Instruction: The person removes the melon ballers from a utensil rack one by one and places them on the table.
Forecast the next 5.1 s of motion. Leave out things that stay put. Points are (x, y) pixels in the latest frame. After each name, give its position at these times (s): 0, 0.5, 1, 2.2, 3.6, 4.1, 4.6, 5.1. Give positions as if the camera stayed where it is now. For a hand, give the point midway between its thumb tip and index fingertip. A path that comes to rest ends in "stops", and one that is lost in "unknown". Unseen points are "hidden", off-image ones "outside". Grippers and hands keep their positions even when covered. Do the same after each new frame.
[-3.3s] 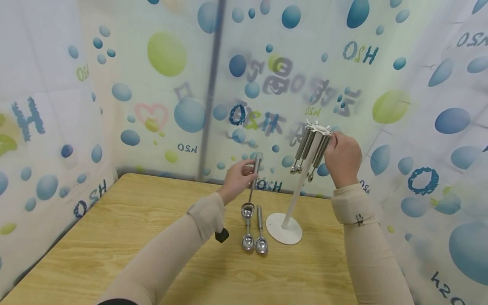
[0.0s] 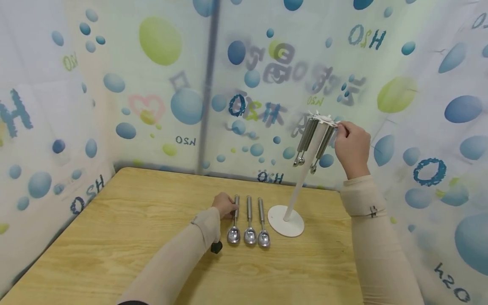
left hand: (233, 207) (230, 197) (254, 172) (298, 151) (305, 144) stops
right hand: (335, 124) (334, 122) (328, 118) (315, 115) (344, 122) (334, 119) (331, 121) (331, 122)

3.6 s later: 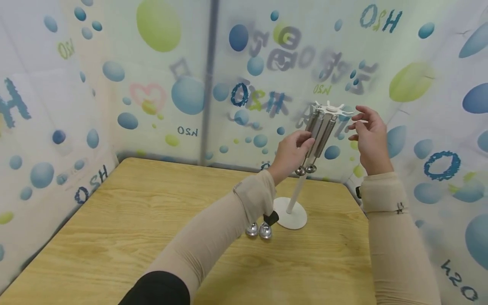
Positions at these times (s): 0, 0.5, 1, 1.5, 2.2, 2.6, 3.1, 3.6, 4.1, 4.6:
small steel melon baller: (310, 142) (309, 144) (306, 142) (305, 142) (303, 140) (291, 144) (270, 151) (251, 159) (237, 167) (228, 181)
left hand: (310, 137) (311, 137) (310, 136) (310, 135) (307, 134) (294, 135) (273, 144) (253, 152) (238, 158) (229, 172)
right hand: (352, 113) (341, 109) (337, 113) stops

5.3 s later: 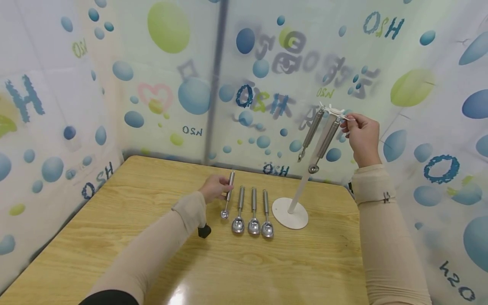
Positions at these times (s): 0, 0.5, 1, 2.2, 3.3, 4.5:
white rotating utensil rack: (307, 169) (308, 169) (307, 168) (308, 168) (309, 169) (306, 182)
left hand: (229, 186) (228, 194) (228, 198) (234, 179) (299, 151) (324, 141)

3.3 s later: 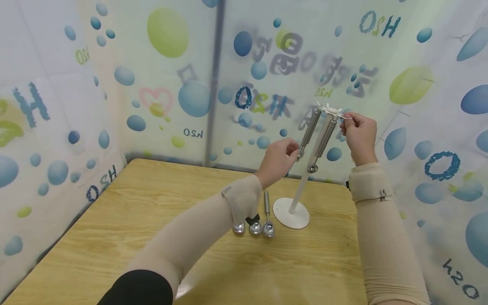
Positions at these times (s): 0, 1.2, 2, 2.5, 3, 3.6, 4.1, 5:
small steel melon baller: (324, 144) (323, 143) (326, 147) (326, 147) (325, 148) (319, 150) (312, 153) (296, 153)
white rotating utensil rack: (307, 169) (304, 181) (302, 182) (303, 182) (304, 180) (305, 175) (304, 172) (307, 169)
left hand: (296, 151) (321, 140) (327, 137) (329, 137) (328, 137) (322, 140) (313, 142) (299, 144)

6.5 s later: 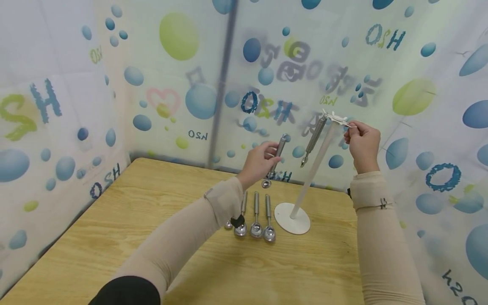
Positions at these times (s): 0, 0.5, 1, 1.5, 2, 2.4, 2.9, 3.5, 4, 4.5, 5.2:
small steel melon baller: (275, 162) (269, 162) (261, 165) (253, 167) (245, 170) (241, 171) (236, 172) (227, 177) (224, 184) (221, 193) (219, 204)
left hand: (277, 152) (270, 153) (263, 156) (254, 158) (246, 162) (241, 163) (236, 164) (228, 168) (224, 174) (222, 184) (218, 195)

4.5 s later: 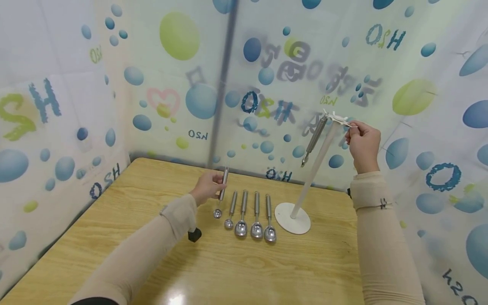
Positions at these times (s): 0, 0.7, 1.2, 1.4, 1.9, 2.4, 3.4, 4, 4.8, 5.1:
small steel melon baller: (222, 193) (220, 202) (223, 202) (224, 202) (225, 201) (237, 190) stops
left hand: (222, 184) (218, 195) (220, 200) (220, 200) (220, 198) (217, 194) (245, 169) (273, 160) (297, 154) (305, 153)
right hand: (346, 123) (346, 123) (346, 123) (346, 123) (346, 123) (346, 123) (337, 116) (330, 114) (320, 111) unknown

